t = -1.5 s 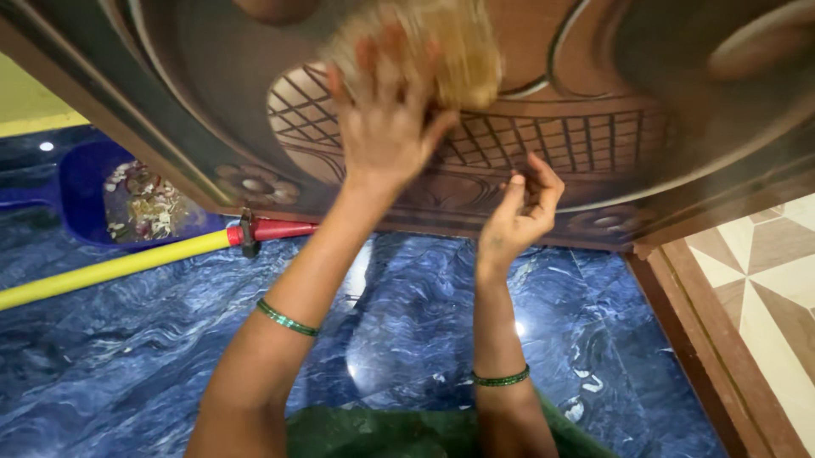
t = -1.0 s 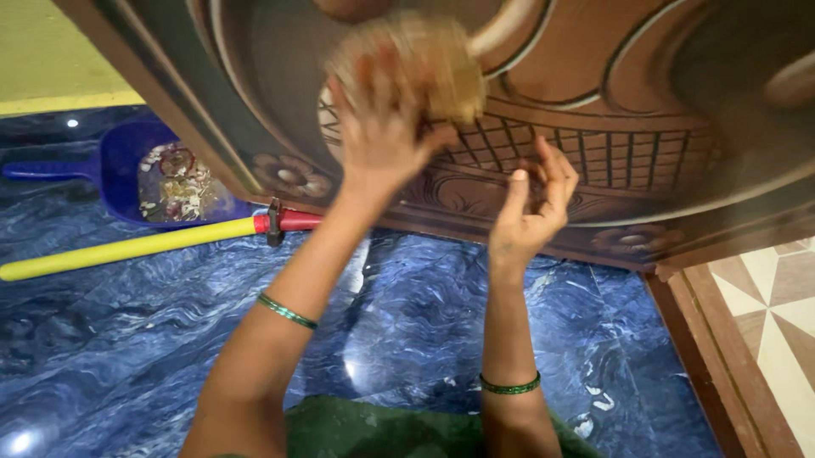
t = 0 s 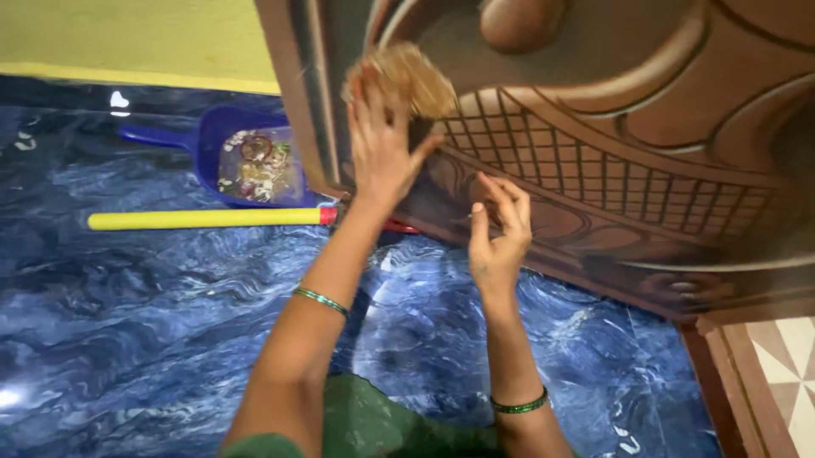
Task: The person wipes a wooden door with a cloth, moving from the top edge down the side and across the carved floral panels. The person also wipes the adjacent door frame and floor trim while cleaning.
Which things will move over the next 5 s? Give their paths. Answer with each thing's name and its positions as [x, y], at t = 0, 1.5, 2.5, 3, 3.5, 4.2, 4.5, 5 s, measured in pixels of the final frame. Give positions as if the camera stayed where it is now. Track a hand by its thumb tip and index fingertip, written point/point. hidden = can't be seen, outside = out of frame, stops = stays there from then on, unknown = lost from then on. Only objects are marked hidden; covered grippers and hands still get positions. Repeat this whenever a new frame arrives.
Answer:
tan wiping cloth: [401, 81] [379, 207] [480, 247] [578, 282] [598, 285] outside [796, 425] [790, 371]
left hand: [446, 123]/[402, 57] [390, 213]/[369, 204] [472, 242]/[482, 244] [567, 281]/[578, 282] [594, 300]/[603, 303] outside/[768, 429] [713, 408]/[728, 388] [698, 411]/[706, 396]
right hand: [477, 205]/[479, 176] [409, 261]/[407, 237] [515, 259]/[502, 257] [596, 287]/[599, 283] [620, 301]/[618, 301] outside [789, 418]/outside [768, 339]/[801, 336]

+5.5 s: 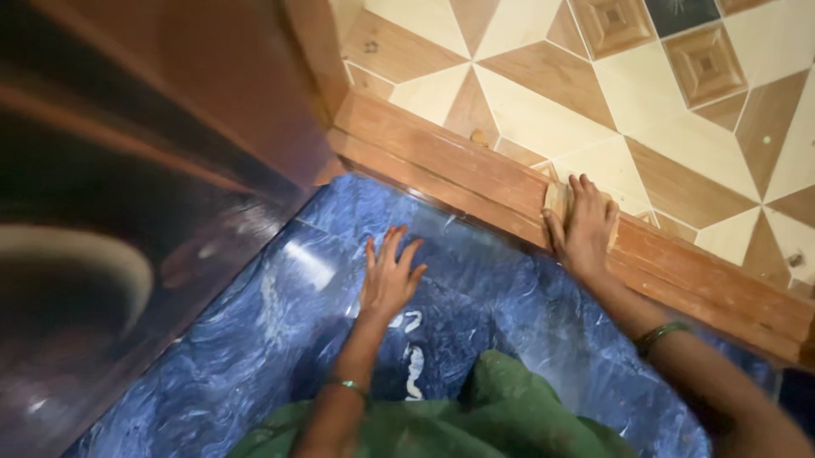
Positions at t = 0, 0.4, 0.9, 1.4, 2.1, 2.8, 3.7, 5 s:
tan wiping cloth: [576, 212] [485, 170] [534, 195] [442, 142] [642, 219] outside [774, 321] hidden
left hand: [425, 265]/[419, 239] [421, 258]/[415, 232] [421, 260]/[411, 234] [423, 263]/[414, 241] [440, 260]/[432, 237] [617, 306]/[653, 267] [634, 321]/[654, 295] outside
right hand: [541, 209]/[565, 174] [454, 192]/[463, 166] [524, 216]/[518, 189] [436, 167]/[430, 136] [624, 238]/[632, 204] outside [777, 353]/[792, 318] unknown

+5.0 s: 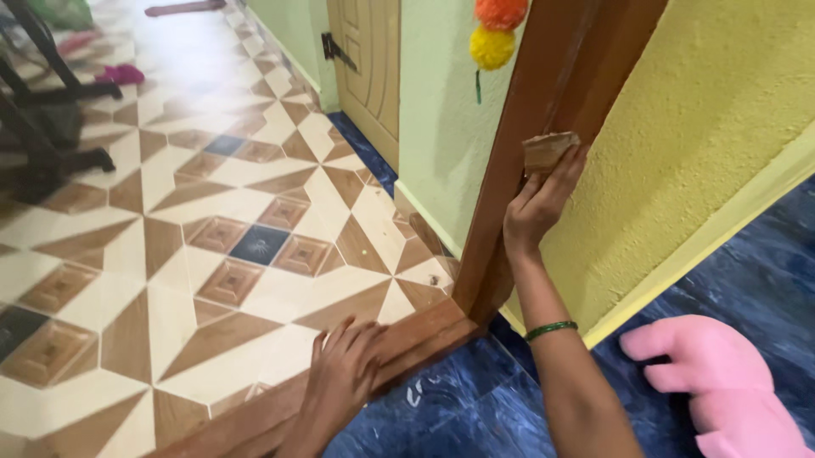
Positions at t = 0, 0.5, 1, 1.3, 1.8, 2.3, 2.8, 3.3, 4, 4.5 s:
tan wiping cloth: [549, 153] [596, 118] [443, 253] [370, 316] outside hidden outside outside outside outside
left hand: [375, 360]/[382, 328] [539, 165]/[560, 99] [318, 406]/[320, 364] outside outside unknown
right hand: [543, 163]/[582, 132] [588, 127]/[632, 104] [501, 238]/[518, 225] [356, 329]/[354, 313] outside unknown

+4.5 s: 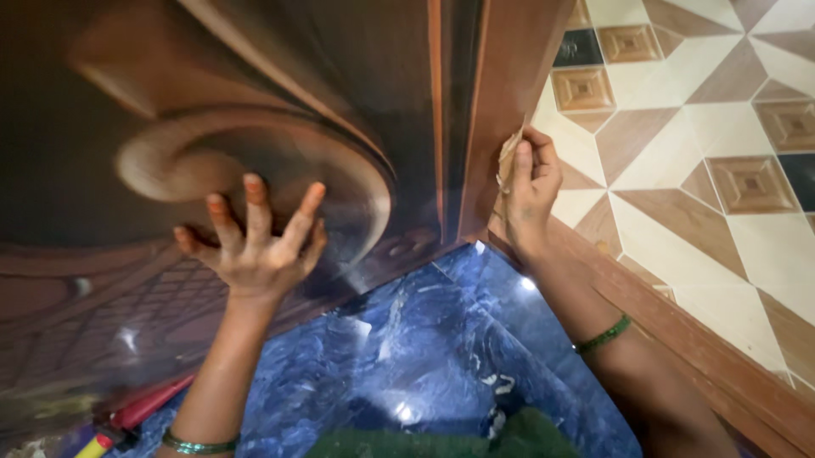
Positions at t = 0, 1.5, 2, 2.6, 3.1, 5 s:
tan wiping cloth: [511, 160] [478, 85] [491, 22] outside outside hidden
left hand: [316, 217]/[313, 177] [312, 213]/[317, 182] [310, 216]/[318, 185] [312, 219]/[322, 188] [333, 229]/[343, 199] outside
right hand: [520, 150]/[513, 140] [465, 111]/[514, 50] [482, 82]/[525, 24] [466, 38]/outside [447, 63]/outside [269, 233]/[226, 210]

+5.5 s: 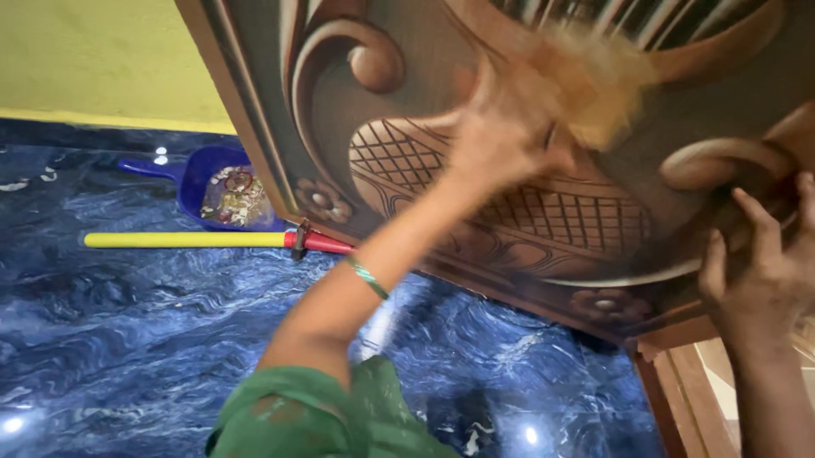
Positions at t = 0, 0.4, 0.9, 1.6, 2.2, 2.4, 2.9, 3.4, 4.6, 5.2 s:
tan wiping cloth: [583, 87] [442, 25] [403, 68] [325, 137] [306, 209] [390, 245] [434, 263] [565, 312] [598, 319] [645, 278]
left hand: [560, 157]/[541, 82] [501, 98]/[442, 54] [419, 130]/[391, 71] [368, 173]/[319, 143] [317, 197]/[318, 216] [380, 218]/[391, 239] [418, 240]/[445, 262] [478, 260]/[481, 278] [474, 270]/[473, 280] [469, 269]/[479, 277]
right hand: [718, 233]/[738, 203] [678, 223]/[708, 190] [559, 243]/[564, 201] [486, 254]/[484, 224] [422, 263]/[424, 244] [419, 290]/[427, 279] [454, 269]/[433, 266] [572, 314]/[574, 318] [592, 316]/[633, 331] [616, 279]/[661, 284]

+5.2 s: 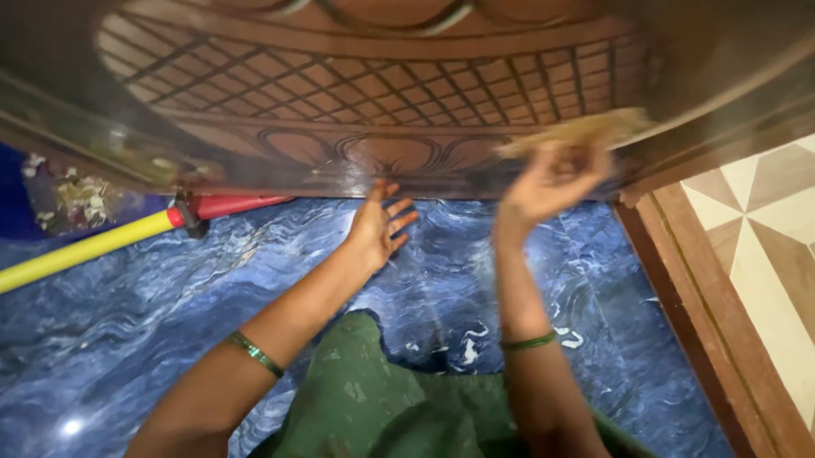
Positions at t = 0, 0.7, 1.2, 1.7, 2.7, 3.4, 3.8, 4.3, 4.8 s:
tan wiping cloth: [576, 134] [340, 184] [262, 180] [436, 104] [643, 23] outside [790, 78] [682, 81] [662, 21]
left hand: [378, 182]/[395, 184] [353, 173]/[368, 177] [254, 162]/[268, 165] [430, 180]/[436, 123] [572, 144]/[643, 67] [633, 6]/outside [626, 14]/outside [624, 25]/outside [539, 102]/[577, 58]
right hand: [543, 144]/[596, 134] [354, 213]/[347, 188] [360, 199]/[355, 181] [571, 131]/[577, 120] [588, 93]/[632, 43] [753, 19]/outside [774, 72]/outside [630, 72]/[728, 37] [604, 58]/outside

